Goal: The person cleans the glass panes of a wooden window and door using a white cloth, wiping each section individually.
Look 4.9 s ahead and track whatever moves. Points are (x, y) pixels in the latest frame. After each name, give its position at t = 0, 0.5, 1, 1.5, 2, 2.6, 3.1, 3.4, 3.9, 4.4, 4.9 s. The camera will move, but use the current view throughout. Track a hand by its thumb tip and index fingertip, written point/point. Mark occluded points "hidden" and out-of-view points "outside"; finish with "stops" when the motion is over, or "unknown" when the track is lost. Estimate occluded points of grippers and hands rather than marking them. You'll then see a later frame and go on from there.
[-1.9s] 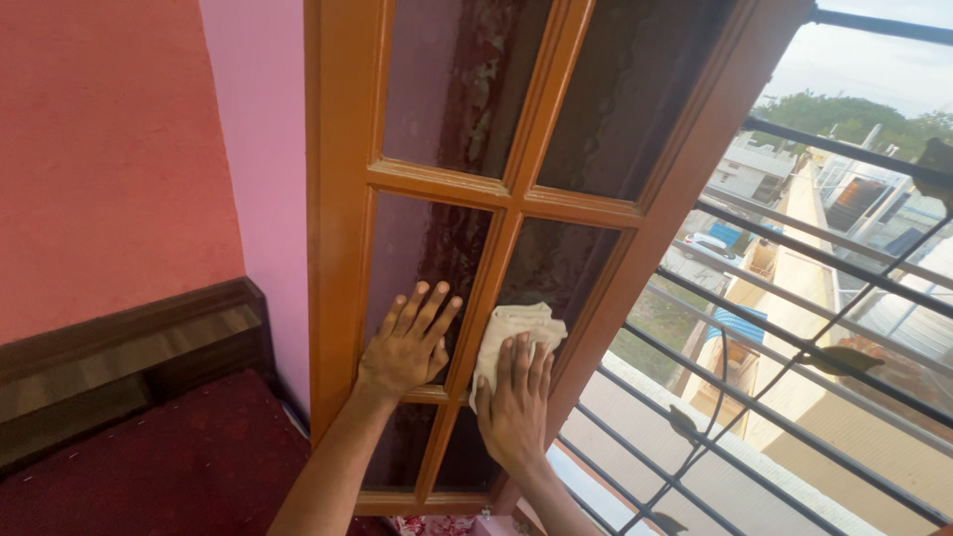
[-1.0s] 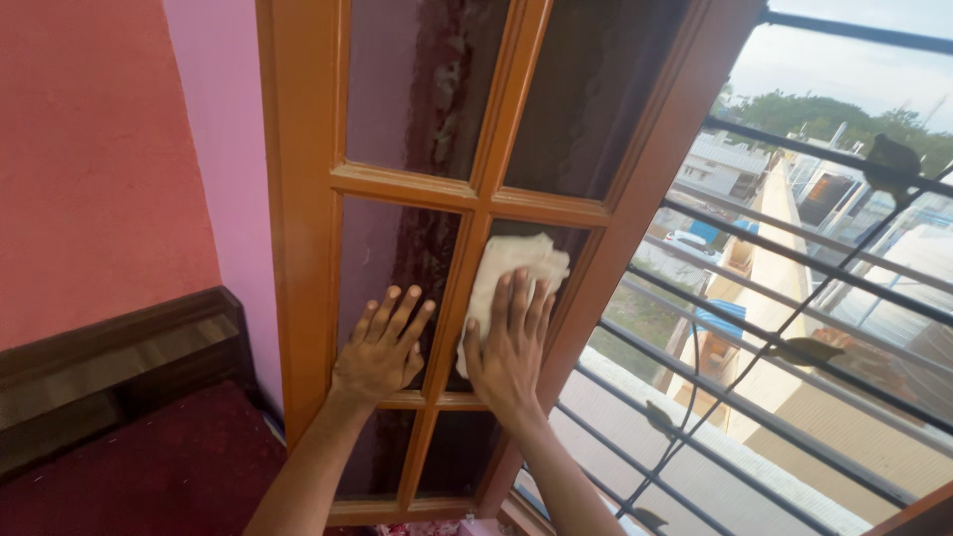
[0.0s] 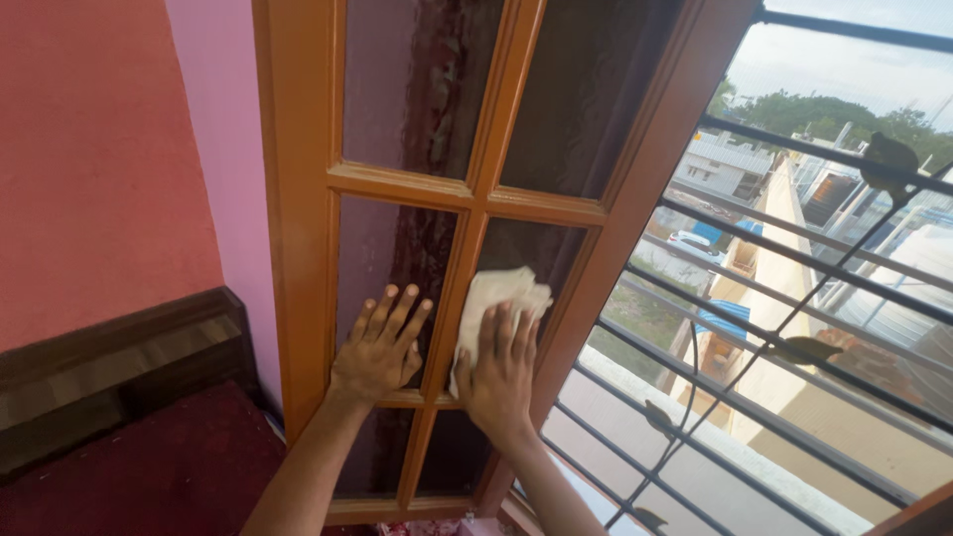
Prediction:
folded white cloth: (497, 323) (517, 284) (497, 342) (491, 346) (512, 292) (520, 285) (501, 331) (509, 300) (518, 293) (498, 350) (499, 326)
right hand: (465, 348)/(495, 306) (484, 312)/(512, 265) (469, 368)/(492, 324) (463, 371)/(489, 329) (478, 317)/(508, 272) (487, 307)/(519, 263) (475, 357)/(496, 314) (479, 325)/(508, 282) (489, 314)/(518, 268) (472, 373)/(495, 330) (472, 350)/(495, 306)

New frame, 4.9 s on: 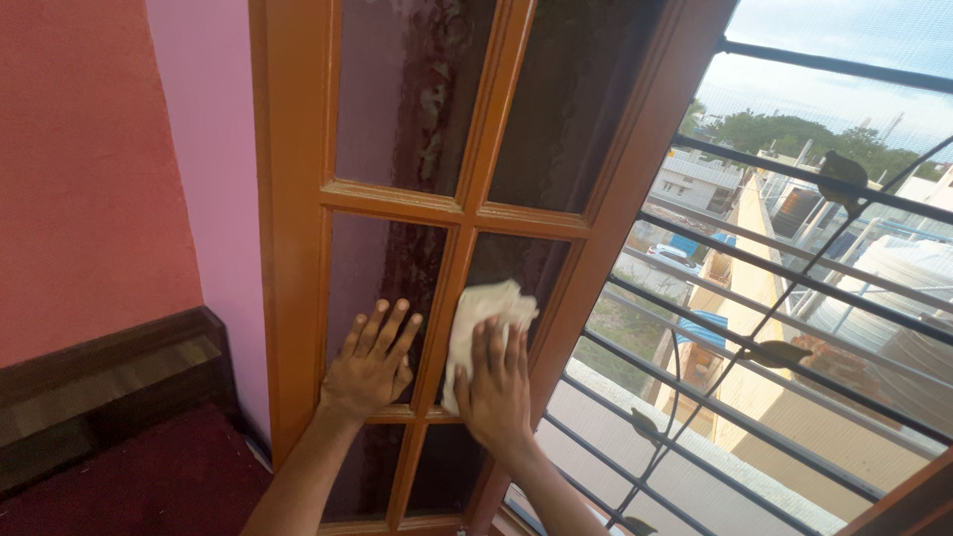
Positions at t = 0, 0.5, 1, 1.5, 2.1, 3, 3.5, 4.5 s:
folded white cloth: (487, 341) (507, 299) (490, 350) (484, 349) (494, 320) (479, 359) (463, 428) (390, 350)
left hand: (403, 353)/(415, 317) (402, 354)/(414, 317) (404, 353)/(415, 316) (403, 352)/(414, 315) (403, 351)/(415, 315) (401, 354)/(412, 318) (398, 358)/(411, 320) (382, 327)/(376, 308)
right hand: (460, 365)/(483, 321) (477, 322)/(504, 274) (467, 374)/(484, 331) (460, 376)/(479, 332) (470, 340)/(490, 292) (462, 384)/(467, 344) (463, 445)/(456, 390) (403, 377)/(422, 318)

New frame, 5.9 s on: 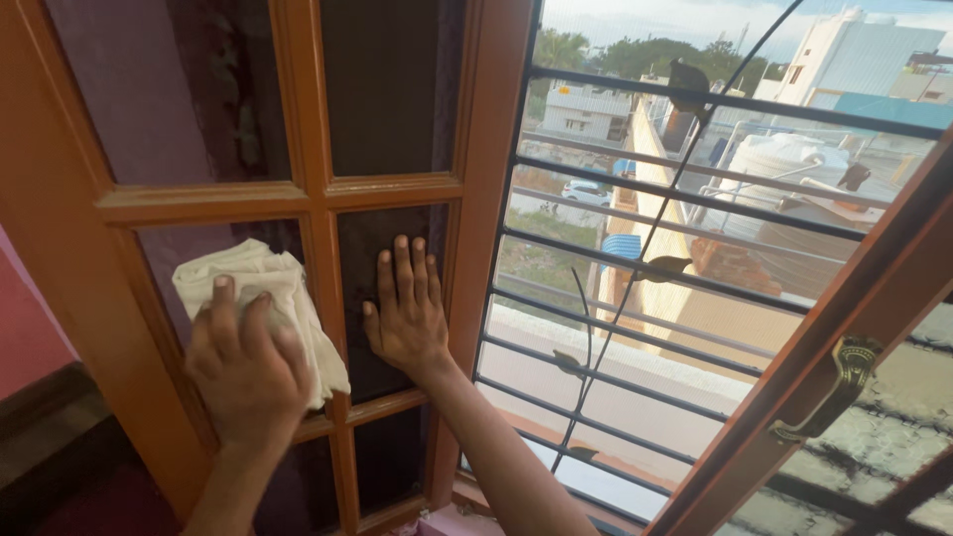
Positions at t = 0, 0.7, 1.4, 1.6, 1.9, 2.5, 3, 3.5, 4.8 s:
folded white cloth: (265, 325) (269, 340) (273, 341) (266, 297) (281, 362) (279, 362) (262, 314) (259, 303) (280, 335)
left hand: (284, 330)/(259, 298) (316, 356)/(281, 312) (311, 357)/(287, 309) (307, 316)/(278, 262) (321, 375)/(292, 332) (318, 378)/(293, 332) (303, 333)/(268, 285) (300, 319)/(262, 267) (316, 346)/(288, 302)

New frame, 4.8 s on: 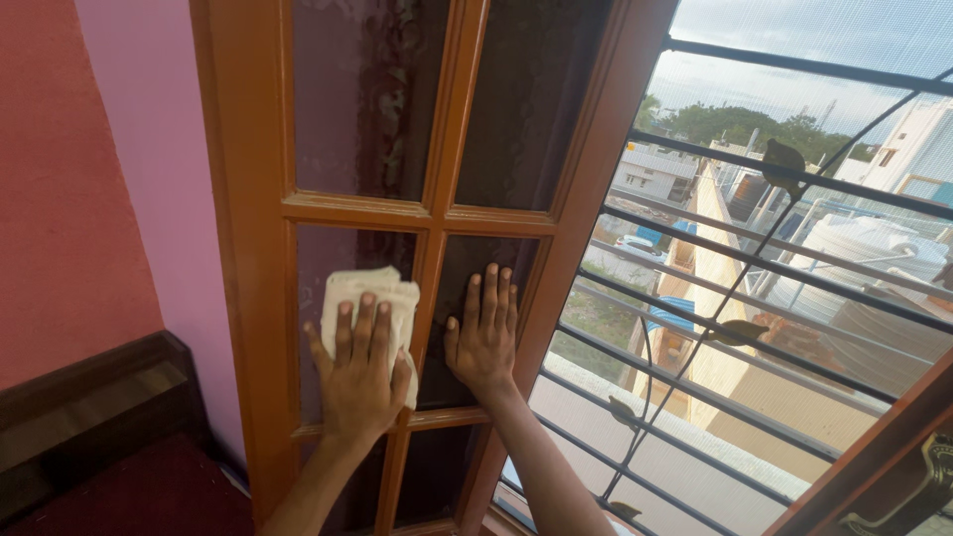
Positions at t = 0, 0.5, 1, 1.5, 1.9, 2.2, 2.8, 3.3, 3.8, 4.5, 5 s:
folded white cloth: (369, 335) (367, 373) (363, 392) (356, 417) (418, 434) (476, 353) (531, 147) (537, 111) (534, 124) (526, 84) (541, 20)
left hand: (397, 352)/(381, 307) (395, 397)/(377, 348) (370, 402)/(373, 358) (354, 413)/(303, 388) (420, 425)/(403, 391) (470, 360)/(463, 314) (522, 106)/(513, 78) outside outside (476, 4)/outside (478, 3)/outside
right hand: (455, 315)/(478, 276) (453, 315)/(476, 276) (467, 410)/(458, 364) outside (508, 531)/(509, 500) (457, 414)/(475, 351) (484, 185)/(546, 96) (506, 130)/(560, 56) (498, 124)/(542, 45) (477, 78)/outside (487, 11)/outside

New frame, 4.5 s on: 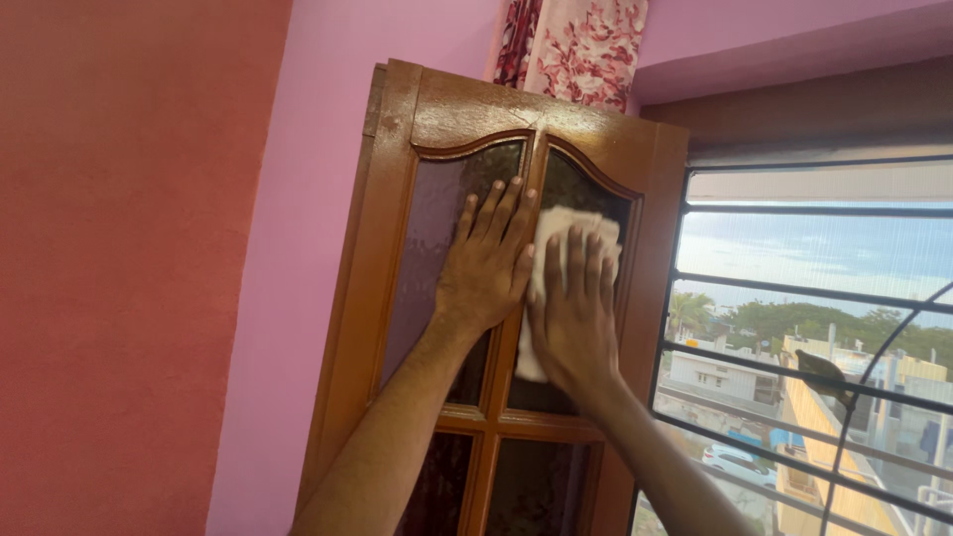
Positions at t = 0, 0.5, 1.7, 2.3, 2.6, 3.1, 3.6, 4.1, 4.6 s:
folded white cloth: (567, 290) (574, 251) (561, 293) (571, 276) (575, 244) (576, 250) (579, 260) (581, 280) (576, 308)
right hand: (530, 288)/(557, 235) (536, 248)/(562, 195) (527, 293)/(554, 240) (538, 279)/(554, 225) (541, 246)/(562, 193) (536, 252)/(564, 195) (538, 263)/(567, 205) (538, 285)/(570, 227) (533, 314)/(562, 255)

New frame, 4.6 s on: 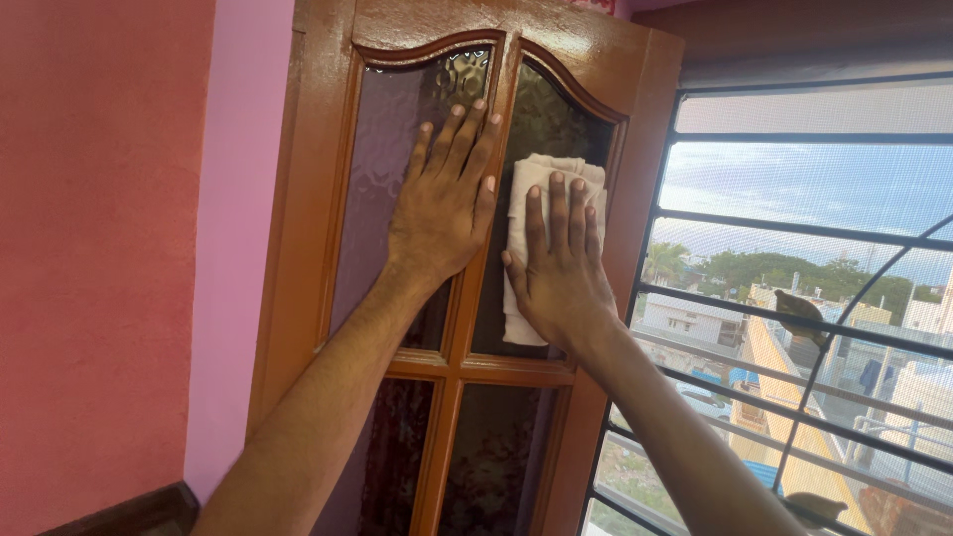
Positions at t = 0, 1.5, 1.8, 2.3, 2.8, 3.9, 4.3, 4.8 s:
folded white cloth: (552, 247) (549, 188) (541, 226) (530, 286) (534, 248) (532, 281) (534, 272) (547, 203)
right hand: (505, 254)/(539, 188) (506, 190)/(543, 128) (501, 224)/(543, 167) (492, 286)/(530, 232) (499, 247)/(532, 192) (496, 282)/(532, 228) (501, 273)/(529, 218) (511, 203)/(546, 145)

